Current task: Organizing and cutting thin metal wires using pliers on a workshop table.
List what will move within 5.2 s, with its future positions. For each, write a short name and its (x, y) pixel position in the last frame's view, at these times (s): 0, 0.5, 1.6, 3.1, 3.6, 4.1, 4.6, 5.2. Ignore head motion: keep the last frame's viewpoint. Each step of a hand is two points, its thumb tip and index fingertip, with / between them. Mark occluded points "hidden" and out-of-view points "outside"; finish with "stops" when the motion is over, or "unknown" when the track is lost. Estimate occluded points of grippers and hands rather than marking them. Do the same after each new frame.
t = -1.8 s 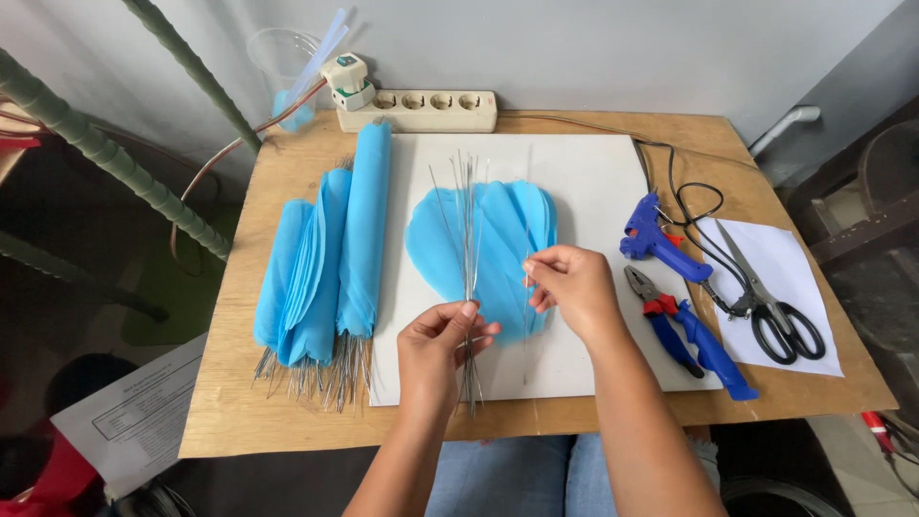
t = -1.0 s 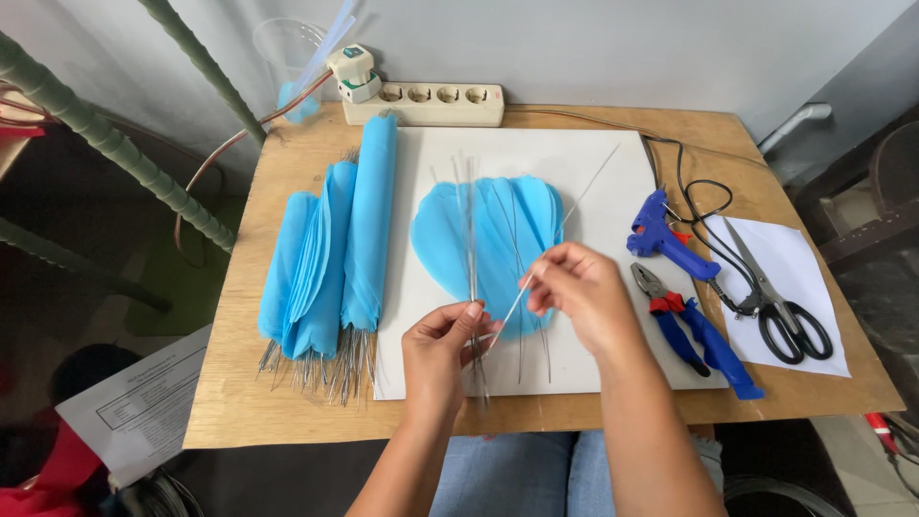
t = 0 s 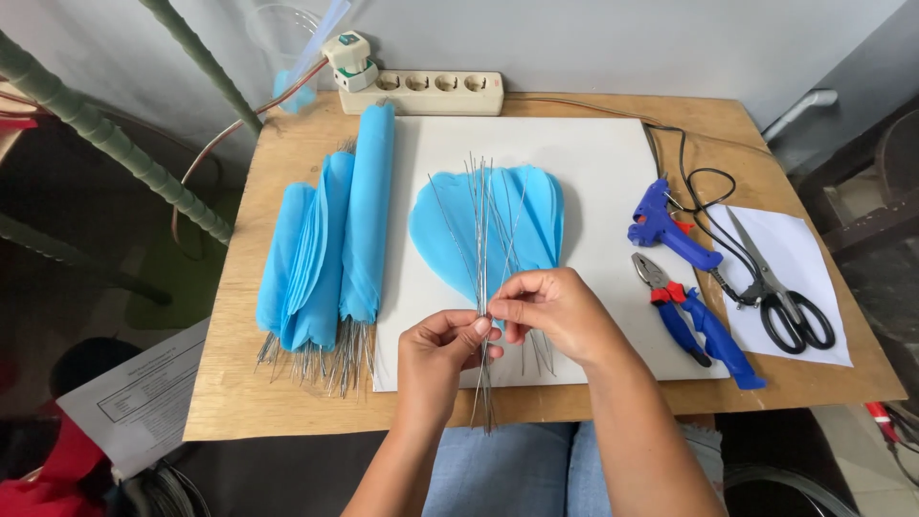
bundle of thin cut wires: (482, 280) (481, 285) (466, 288) (482, 294) (516, 287) stops
left hand: (487, 321)/(489, 318) (487, 316)/(489, 317) (473, 319)/(472, 321) (498, 337)/(485, 335) (454, 328)/(446, 333) (519, 272)/(507, 269) (516, 287)/(485, 269) (531, 411)/(524, 391)
right hand: (488, 308)/(491, 311) (493, 303)/(493, 308) (518, 281)/(514, 286) (485, 323)/(480, 313) (533, 268)/(537, 264) (796, 417)/(769, 396) (852, 481)/(835, 476) (684, 481)/(711, 457)

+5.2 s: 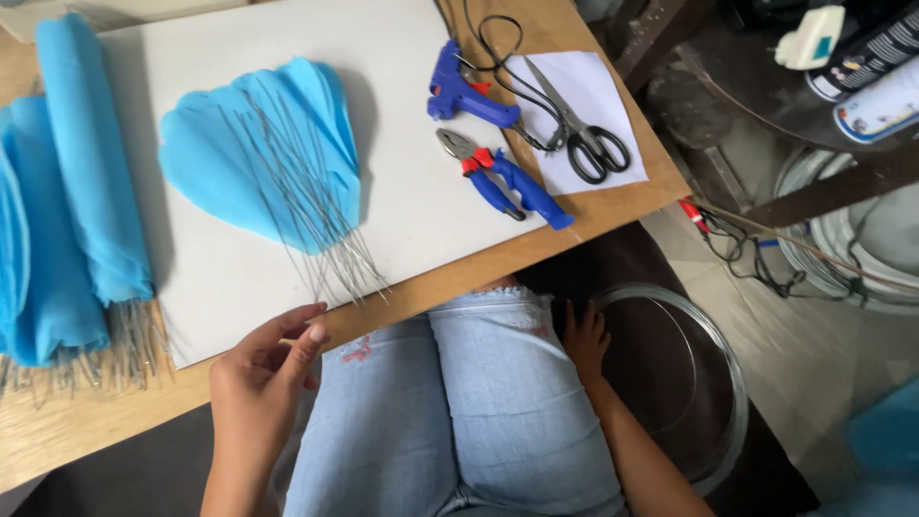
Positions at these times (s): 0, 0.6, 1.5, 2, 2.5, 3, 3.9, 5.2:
coil of silver wire: (658, 391) (651, 392) (641, 419) (638, 408) (653, 429) (636, 432) stops
left hand: (322, 330)/(321, 313) (363, 389)/(367, 366) (517, 381)/(532, 351) (529, 352)/(536, 325) (563, 370)/(574, 333) (421, 372)/(419, 353) (425, 384)/(421, 376) (337, 357)/(340, 345)
right hand: (558, 330)/(575, 302) (614, 397)/(629, 396) (485, 422)/(487, 443) (636, 385)/(619, 378) (608, 394)/(586, 380) (471, 405)/(451, 415) (450, 401)/(430, 407) (433, 413)/(421, 431)

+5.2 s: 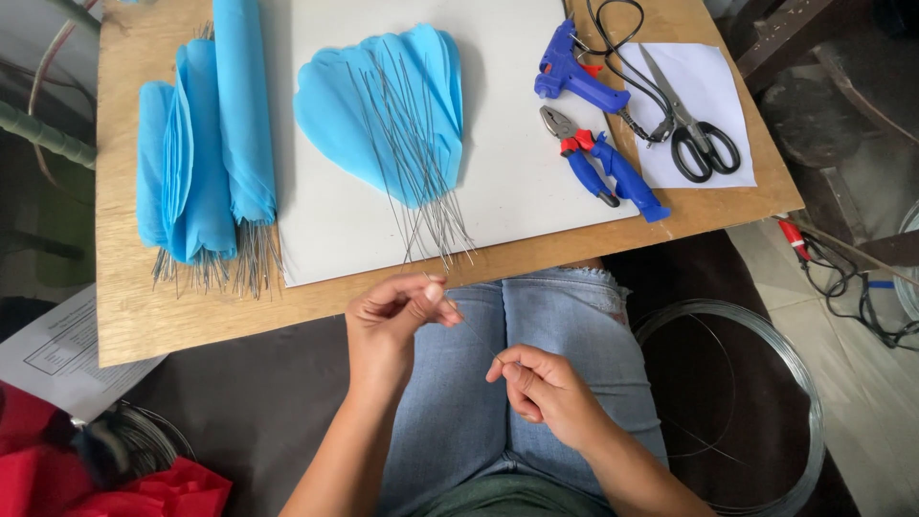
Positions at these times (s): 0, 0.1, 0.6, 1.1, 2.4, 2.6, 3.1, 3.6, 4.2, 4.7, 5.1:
left hand: (438, 291)/(441, 281) (423, 283)/(425, 273) (323, 251)/(325, 241) (445, 297)/(445, 291) (478, 320)/(458, 284) (484, 323)/(467, 287) (441, 288)/(431, 284) (416, 293)/(428, 301) (384, 264)/(394, 269) (452, 310)/(451, 296) (431, 287)/(435, 283)
right hand: (505, 368)/(491, 383) (504, 370)/(491, 387) (511, 377)/(503, 395) (509, 373)/(483, 361) (528, 370)/(506, 375) (520, 360)/(498, 363) (507, 356)/(489, 359) (507, 356)/(494, 371) (493, 375)/(479, 391) (500, 369)/(485, 384) (518, 369)/(494, 371)

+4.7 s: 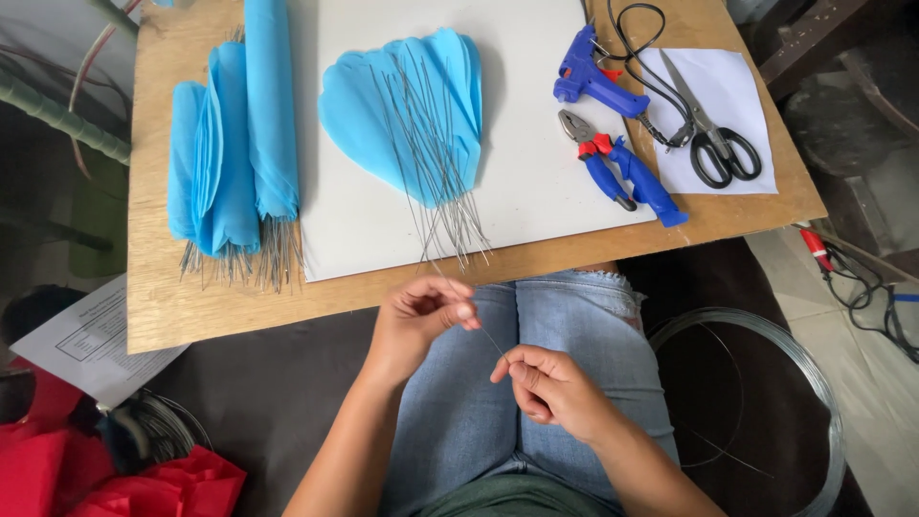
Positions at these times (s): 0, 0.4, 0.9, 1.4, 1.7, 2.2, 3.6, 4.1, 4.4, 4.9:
coil of silver wire: (744, 416) (741, 416) (745, 416) (749, 411) (746, 400) (753, 397) (727, 403) stops
left hand: (467, 307)/(466, 293) (446, 284)/(451, 280) (444, 290)/(449, 288) (490, 323)/(492, 301) (398, 174)/(383, 191) (434, 245)/(438, 250) (495, 309)/(505, 300) (472, 296)/(492, 291) stops
right hand: (512, 368)/(498, 382) (531, 369)/(506, 370) (543, 367)/(521, 372) (529, 345)/(507, 345) (558, 314)/(539, 314) (563, 302)/(550, 292) (544, 388)/(533, 381) (542, 398)/(532, 394) stops

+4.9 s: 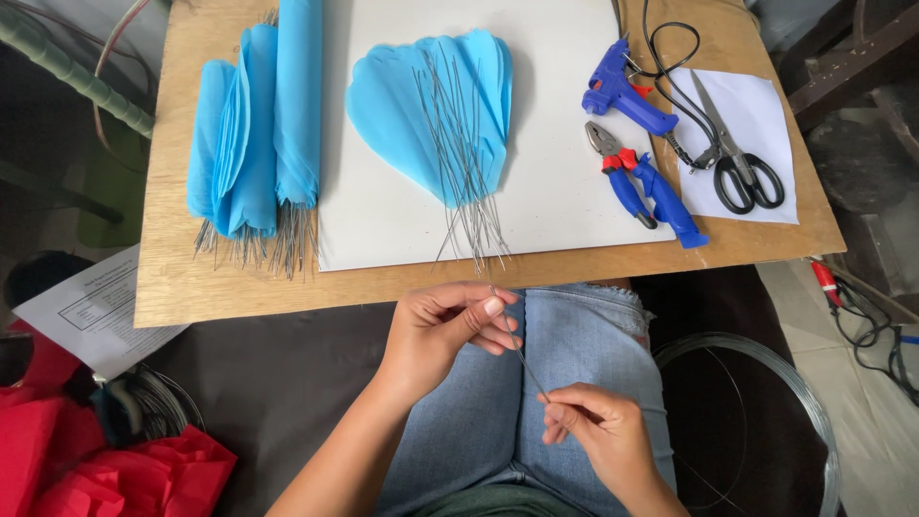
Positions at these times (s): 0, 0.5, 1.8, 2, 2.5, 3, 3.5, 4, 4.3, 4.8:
coil of silver wire: (740, 431) (748, 432) (775, 468) (773, 462) (761, 449) (757, 448) (761, 452) (758, 453) (764, 446) (752, 420)
single thin wire piece: (523, 362) (517, 327) (570, 372) (544, 345) (539, 337) (549, 322) (434, 243) (445, 283) (455, 371) (432, 387)
left hand: (498, 304)/(514, 303) (500, 301)/(513, 295) (564, 366)/(565, 368) (539, 333)/(539, 334) (534, 321)/(533, 328) (575, 383)/(576, 386) (536, 345)/(538, 342) (534, 357)/(533, 358) (566, 452)/(566, 443) (536, 356)/(544, 363)
right hand: (551, 409)/(542, 402) (535, 353)/(531, 341) (557, 318)/(554, 308) (573, 356)/(568, 349) (546, 354)/(548, 358) (556, 345)/(561, 356) (565, 358)/(565, 348) (561, 372)/(562, 384) (586, 386)/(596, 398) (562, 337)/(563, 330)

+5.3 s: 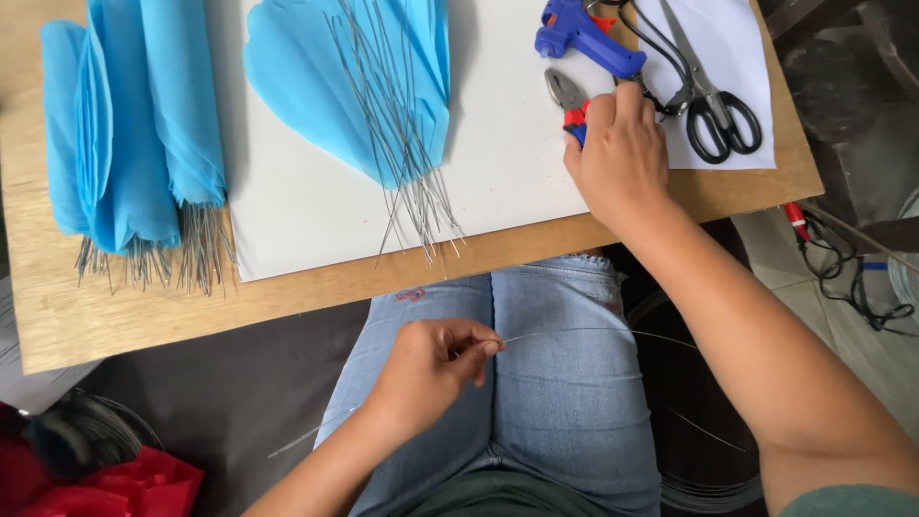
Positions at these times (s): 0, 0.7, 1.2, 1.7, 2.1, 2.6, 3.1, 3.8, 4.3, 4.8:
blue and red pliers: (582, 124) (585, 419) (581, 428) (589, 429) (572, 420) (574, 411) (576, 407) (586, 390) (551, 387) (671, 187)
single thin wire piece: (376, 402) (381, 431) (384, 456) (385, 461) hidden hidden hidden hidden hidden hidden
left hand: (492, 344)/(500, 355) (534, 365)/(541, 380) (549, 396)/(550, 430) (542, 405)/(549, 433) (542, 391)/(545, 419) (539, 384)/(542, 406) (546, 379)/(547, 399) (540, 310)/(532, 329) (531, 360)/(547, 368) (436, 315)/(435, 332)
right hand: (571, 142)/(600, 127) (594, 431)/(569, 424) (591, 437)/(567, 415) (594, 435)/(579, 407) (579, 427)/(567, 404) (534, 414)/(545, 405) (533, 407)/(549, 415) (550, 387)/(559, 381) (530, 385)/(541, 382) (644, 226)/(659, 192)

